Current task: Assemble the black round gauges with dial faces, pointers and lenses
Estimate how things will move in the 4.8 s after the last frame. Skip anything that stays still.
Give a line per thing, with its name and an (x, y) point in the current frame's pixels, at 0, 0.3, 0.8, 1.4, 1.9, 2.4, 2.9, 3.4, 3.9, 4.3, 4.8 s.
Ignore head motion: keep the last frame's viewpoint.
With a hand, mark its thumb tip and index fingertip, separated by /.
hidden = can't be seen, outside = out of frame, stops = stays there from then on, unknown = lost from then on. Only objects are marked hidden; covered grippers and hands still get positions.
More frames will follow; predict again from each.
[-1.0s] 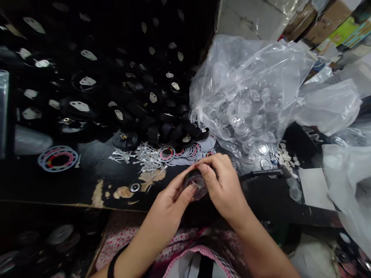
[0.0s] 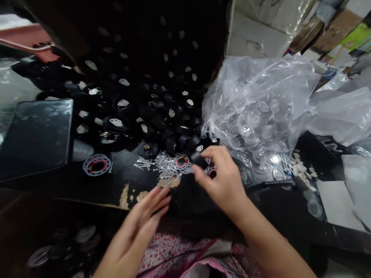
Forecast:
black round gauge casing: (198, 161) (191, 193) (187, 190) (197, 191) (194, 196) (152, 196) (148, 188) (160, 185) (174, 186) (194, 185) (192, 189)
grey and red dial face: (211, 172) (211, 172) (209, 182) (200, 192) (193, 198) (152, 196) (147, 188) (159, 185) (174, 186) (194, 187) (195, 192)
white gauge pointer: hidden hidden hidden hidden hidden hidden hidden hidden (194, 185) (195, 190) (196, 194)
left hand: (155, 215)/(153, 190) (192, 190)/(188, 176) (179, 181)/(187, 177) (195, 191)/(198, 178) (196, 197)/(198, 183) (152, 193)/(156, 186) (147, 185)/(150, 178) (156, 185)/(159, 176) (171, 183)/(177, 180) (195, 187)/(194, 174) (196, 194)/(195, 182)
right hand: (194, 163)/(198, 157) (206, 191)/(195, 188) (214, 177)/(215, 176) (202, 185)/(208, 186) (197, 192)/(206, 190) (178, 174)/(179, 173) (179, 174)/(181, 175) (174, 178)/(179, 178) (196, 185)/(198, 188) (201, 190)/(201, 194) (201, 193)/(204, 203)

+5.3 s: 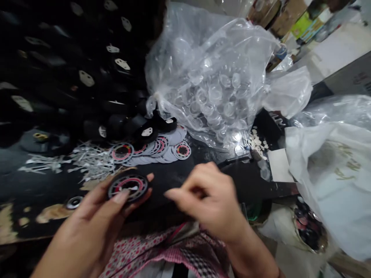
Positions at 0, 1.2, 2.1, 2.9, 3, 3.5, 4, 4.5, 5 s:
black round gauge casing: (128, 188) (173, 184) (170, 178) (159, 173) (164, 179) (152, 169) (156, 185) (97, 219) hidden
grey and red dial face: (128, 188) (173, 183) (171, 178) (162, 174) (167, 180) (153, 168) hidden hidden hidden
white gauge pointer: (131, 188) hidden (170, 178) (161, 174) (166, 181) hidden hidden hidden hidden
clear round lens: hidden hidden hidden hidden (193, 124) (150, 166) (156, 189) hidden hidden
dark metal rod tool: (237, 160) (181, 184) (243, 162) stops
left hand: (132, 184)/(133, 174) (176, 179)/(180, 179) (161, 175)/(168, 168) (154, 175)/(158, 163) (156, 175)/(160, 163) (144, 164)/(154, 163) (163, 184)/(165, 165) (113, 217)/(119, 187) outside
right hand: (174, 182)/(189, 197) (168, 193)/(161, 205) (197, 175)/(192, 173) (190, 126)/(191, 127) (190, 122)/(194, 121) (159, 180)/(151, 166) (157, 153)/(163, 176) (69, 202)/(106, 203) (131, 199)/(134, 210)

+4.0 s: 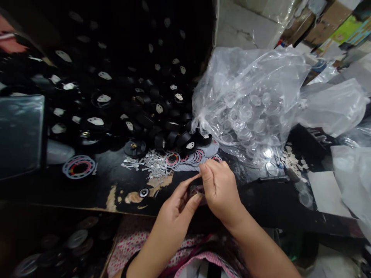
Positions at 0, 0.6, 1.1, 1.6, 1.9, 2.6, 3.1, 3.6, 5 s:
black round gauge casing: (198, 189) (166, 206) hidden hidden hidden hidden hidden hidden hidden
black round gauge casing: (135, 148) (135, 148) (135, 148) (151, 171) (182, 196) (178, 194) (182, 182) (190, 184) (151, 189)
grey and red dial face: (216, 159) (216, 159) (216, 159) (216, 159) (216, 159) (217, 162) (202, 170) (192, 185) (149, 189)
left hand: (202, 189)/(202, 174) (171, 207)/(174, 186) (114, 195)/(114, 173) (153, 181)/(134, 152) (175, 194)/(180, 183) (168, 185)/(179, 179) (169, 175)/(183, 170) (184, 184)/(189, 173) (146, 186)/(151, 178)
right hand: (201, 163)/(203, 182) (165, 188)/(171, 196) (181, 197)/(182, 207) (179, 200)/(179, 189) (182, 210)/(178, 180) (220, 163)/(217, 153) (214, 167)/(211, 168) (195, 177)/(198, 179) (173, 184)/(177, 183)

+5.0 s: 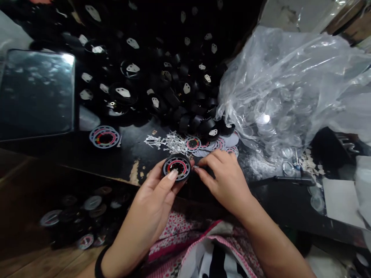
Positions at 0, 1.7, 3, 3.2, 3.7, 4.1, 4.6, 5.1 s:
black round gauge casing: (177, 168) hidden hidden (231, 178) (226, 178) (227, 174) (219, 170) (217, 167)
grey and red dial face: (177, 168) hidden hidden (235, 177) (232, 177) (236, 174) (227, 170) (225, 168)
white gauge pointer: (194, 167) hidden hidden (231, 177) (227, 177) (229, 173) hidden hidden
dark metal rod tool: (293, 180) (292, 178) (263, 180) (255, 181) (286, 174) (295, 179) stops
right hand: (195, 168)/(198, 167) (316, 174)/(311, 169) (243, 180)/(233, 194) (285, 182)/(283, 195) (307, 171)/(300, 171) (302, 175)/(297, 171) (227, 170)/(226, 173) (223, 168)/(224, 171)

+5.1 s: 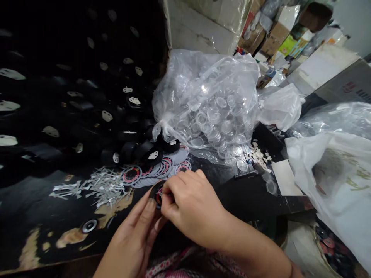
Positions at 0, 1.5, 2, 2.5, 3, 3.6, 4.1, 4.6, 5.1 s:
black round gauge casing: (159, 196) (156, 212) hidden hidden hidden hidden hidden hidden hidden
black round gauge casing: hidden hidden hidden (30, 165) (134, 219) (135, 214) (143, 210) (138, 205) (140, 218)
grey and red dial face: hidden hidden hidden hidden (181, 171) (189, 170) (168, 189) (135, 208) (134, 224)
left hand: (156, 194)/(160, 187) (165, 211)/(169, 189) (6, 262)/(5, 223) (44, 169)/(25, 140) (127, 212)/(134, 197) (124, 208)/(136, 194) (125, 201)/(148, 190) (133, 205)/(144, 189) (138, 220)/(142, 203)
right hand: (163, 195)/(167, 198) (158, 182)/(163, 203) (118, 218)/(122, 230) (136, 215)/(136, 226) (157, 194)/(159, 182) (188, 173)/(189, 161) (179, 176)/(176, 175) (151, 194)/(156, 197) (146, 210)/(151, 203)

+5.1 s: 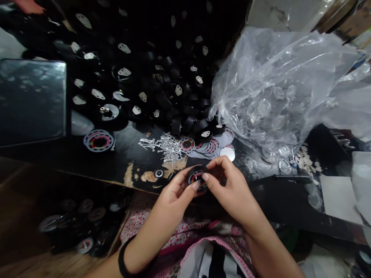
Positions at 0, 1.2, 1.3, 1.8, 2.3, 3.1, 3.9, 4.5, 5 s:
black round gauge casing: (198, 179) (164, 170) (162, 167) (191, 168) (188, 174) (204, 170) (209, 174) (203, 172) (204, 163)
grey and red dial face: (198, 181) (162, 170) (161, 167) (192, 170) (198, 169) (207, 169) (209, 173) (206, 170) (207, 162)
white gauge pointer: hidden (188, 167) (189, 169) (193, 172) (197, 172) (204, 170) (209, 174) (203, 172) (205, 165)
dark metal rod tool: (292, 178) (292, 178) (292, 178) (292, 178) (292, 178) (266, 170) (219, 174) (278, 167) (280, 165)
left hand: (197, 180)/(197, 168) (164, 167)/(169, 159) (169, 166)/(168, 153) (192, 171)/(191, 160) (191, 180)/(192, 168) (205, 165)/(207, 164) (208, 170)/(211, 170) (196, 165)/(205, 167) (202, 162)/(204, 156)
right hand: (203, 174)/(206, 170) (190, 170)/(192, 174) (192, 170)/(193, 176) (198, 172)/(198, 177) (197, 178)/(199, 189) (279, 165)/(276, 165) (210, 181)/(216, 197) (291, 164)/(283, 164) (209, 164)/(208, 169)

